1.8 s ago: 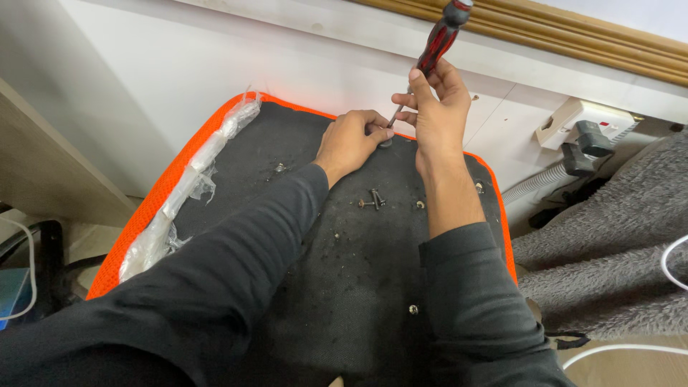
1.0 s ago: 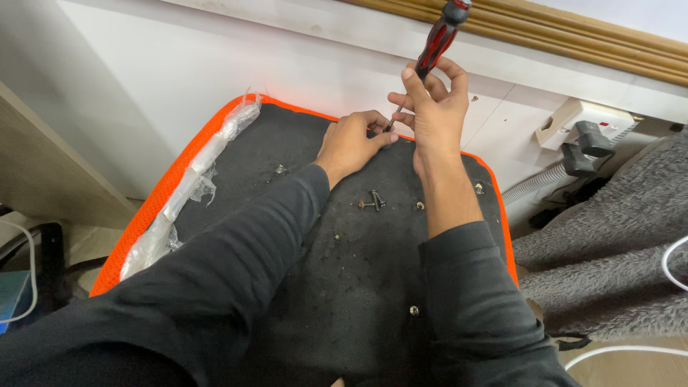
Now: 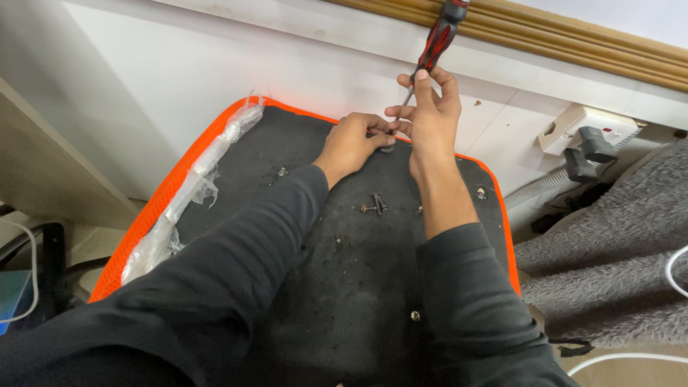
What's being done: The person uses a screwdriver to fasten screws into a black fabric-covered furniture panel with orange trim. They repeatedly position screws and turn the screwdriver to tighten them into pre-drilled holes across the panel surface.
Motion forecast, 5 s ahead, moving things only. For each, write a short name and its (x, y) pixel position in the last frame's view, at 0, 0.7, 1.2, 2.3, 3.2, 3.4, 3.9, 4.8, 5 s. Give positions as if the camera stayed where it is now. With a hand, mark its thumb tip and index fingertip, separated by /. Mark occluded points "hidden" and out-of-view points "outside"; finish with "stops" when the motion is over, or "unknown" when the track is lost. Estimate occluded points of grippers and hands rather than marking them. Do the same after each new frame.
red and black screwdriver: (429, 58) (439, 56) (450, 110) (447, 119) (459, 124) (461, 125) (465, 117) (451, 143) (452, 151)
left hand: (391, 141)/(388, 133) (392, 145)/(381, 140) (393, 143)/(383, 142) (397, 149)/(378, 134) (388, 152)/(388, 125) (394, 153)/(390, 133) (397, 153)/(395, 132) (402, 153)/(397, 150) (405, 159)/(396, 155)
right hand: (421, 72)/(422, 72) (429, 71)/(435, 68) (446, 123)/(445, 122) (445, 124)/(439, 133) (450, 124)/(450, 128) (453, 128)/(456, 129) (460, 126)/(455, 126) (439, 128)/(476, 122) (484, 121)/(480, 118)

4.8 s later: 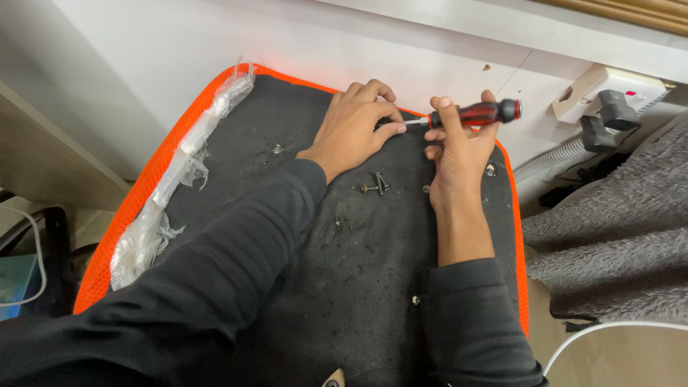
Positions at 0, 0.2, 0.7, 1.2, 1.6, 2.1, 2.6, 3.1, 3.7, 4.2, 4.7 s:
red and black screwdriver: (457, 117) (458, 127) (458, 130) (421, 162) (444, 165) (437, 160) (425, 154) (420, 147) (418, 149) (420, 149) (437, 126)
long screw with round black washer: (385, 123) (384, 127) (384, 126) (387, 123) (393, 118) (393, 114) (387, 110) stops
left hand: (404, 129)/(398, 126) (407, 137)/(397, 132) (404, 133)/(396, 130) (387, 131)/(404, 119) (392, 115)/(403, 105) (395, 114)/(397, 107) (397, 111)/(384, 107) (396, 111)/(391, 105) (394, 110)/(379, 109) (400, 110)/(380, 106) (400, 117)/(380, 116)
right hand: (444, 101)/(485, 93) (495, 91)/(490, 88) (488, 98)/(493, 96) (410, 172)/(423, 157) (432, 169)/(446, 170) (420, 160)/(437, 165) (409, 156)/(435, 141) (409, 155)/(430, 145) (405, 154)/(425, 149) (408, 156)/(427, 151) (452, 137)/(495, 117)

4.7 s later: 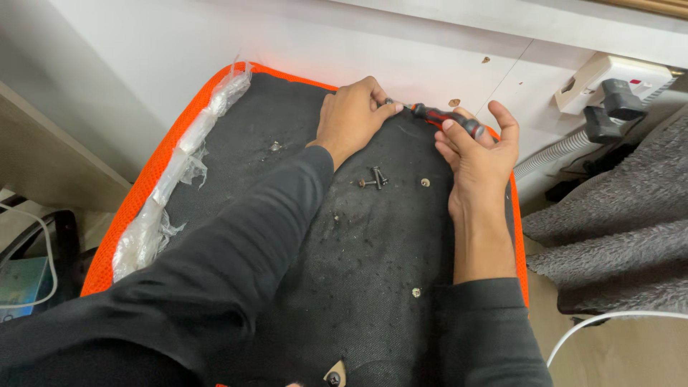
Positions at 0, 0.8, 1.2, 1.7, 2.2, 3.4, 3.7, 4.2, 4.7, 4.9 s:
red and black screwdriver: (434, 116) (429, 65) (428, 72) (458, 54) (447, 41) (421, 30) (420, 31) (419, 33) (424, 31) (425, 30)
left hand: (398, 109)/(379, 109) (390, 110)/(389, 100) (389, 111)/(388, 102) (388, 112)/(386, 102) (388, 110)/(385, 98) (395, 97)/(388, 99) (398, 101)/(389, 97) (396, 98)/(388, 97) (396, 97)/(393, 94) (399, 97)/(391, 100)
right hand: (448, 126)/(490, 105) (409, 71)/(437, 56) (406, 96)/(426, 83) (422, 64)/(449, 43) (418, 61)/(438, 35) (393, 71)/(407, 69) (395, 67)/(406, 67) (397, 71)/(400, 69) (399, 71)/(401, 67) (402, 69)/(404, 63)

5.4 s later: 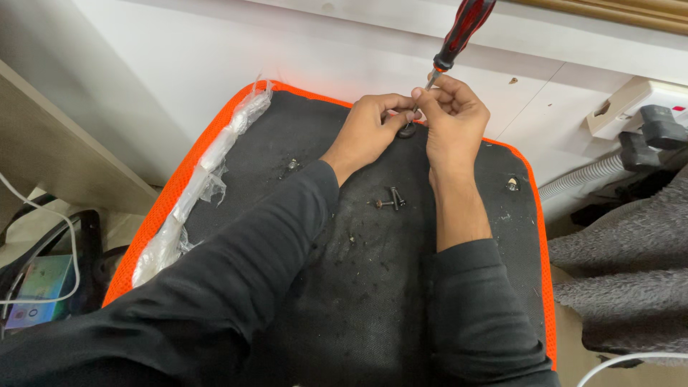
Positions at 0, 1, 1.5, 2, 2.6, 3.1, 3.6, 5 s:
red and black screwdriver: (446, 56) (440, 47) (430, 47) (425, 49) (431, 48) (436, 48) (429, 48) (444, 45)
right hand: (417, 89)/(428, 79) (419, 83)/(446, 57) (412, 86)/(437, 65) (410, 84)/(433, 65) (414, 82)/(425, 78) (419, 79)/(425, 75) (415, 76)/(426, 78) (420, 75)/(428, 69)

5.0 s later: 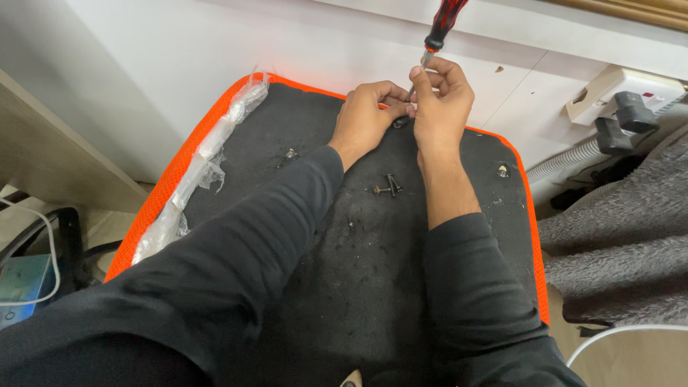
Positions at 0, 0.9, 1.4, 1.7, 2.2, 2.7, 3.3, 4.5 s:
red and black screwdriver: (435, 39) (431, 42) (451, 59) (429, 82) (432, 100) (447, 103) (501, 128) (500, 128)
long screw with round black washer: (401, 119) (402, 120) (396, 114) (395, 112) (394, 114) (392, 111) (381, 132) (368, 145)
short black screw: (396, 184) (396, 184) (396, 184) (396, 184) (406, 183) (411, 174) (410, 162) (410, 162)
left hand: (410, 105)/(409, 101) (409, 109)/(403, 107) (402, 115)/(404, 106) (400, 119)/(403, 107) (403, 115)/(389, 115) (398, 94)/(382, 106) (382, 118)/(389, 111) (341, 130)/(363, 115)
right hand: (413, 68)/(420, 62) (408, 69)/(419, 70) (429, 93)/(471, 59) (414, 121)/(448, 80) (410, 132)/(433, 90) (423, 131)/(449, 97) (461, 127)/(486, 104) (462, 117)/(479, 102)

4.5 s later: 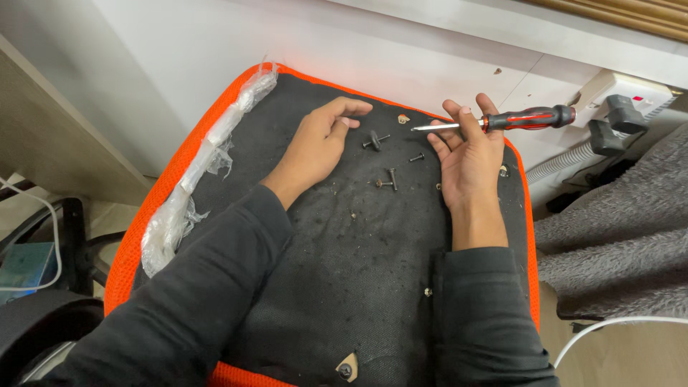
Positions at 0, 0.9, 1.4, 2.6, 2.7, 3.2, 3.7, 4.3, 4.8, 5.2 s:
red and black screwdriver: (503, 121) (340, 87) (329, 82) (316, 71) (312, 66) (295, 66) (294, 64) (298, 63) stops
left hand: (345, 120)/(368, 105) (260, 96)/(275, 82) (271, 89)/(286, 80) (313, 80)/(315, 66) (310, 79)/(313, 66) (305, 73)/(310, 58) (301, 84)/(301, 57) (301, 86)/(301, 57) (292, 86)/(306, 52) (301, 87)/(299, 52)
right hand: (466, 109)/(482, 95) (300, 100)/(310, 77) (294, 103)/(302, 77) (297, 103)/(302, 72) (291, 103)/(299, 76) (285, 113)/(293, 110) (283, 114)/(291, 111) (288, 113)/(295, 111) (287, 113)/(294, 111) (290, 108)/(297, 107)

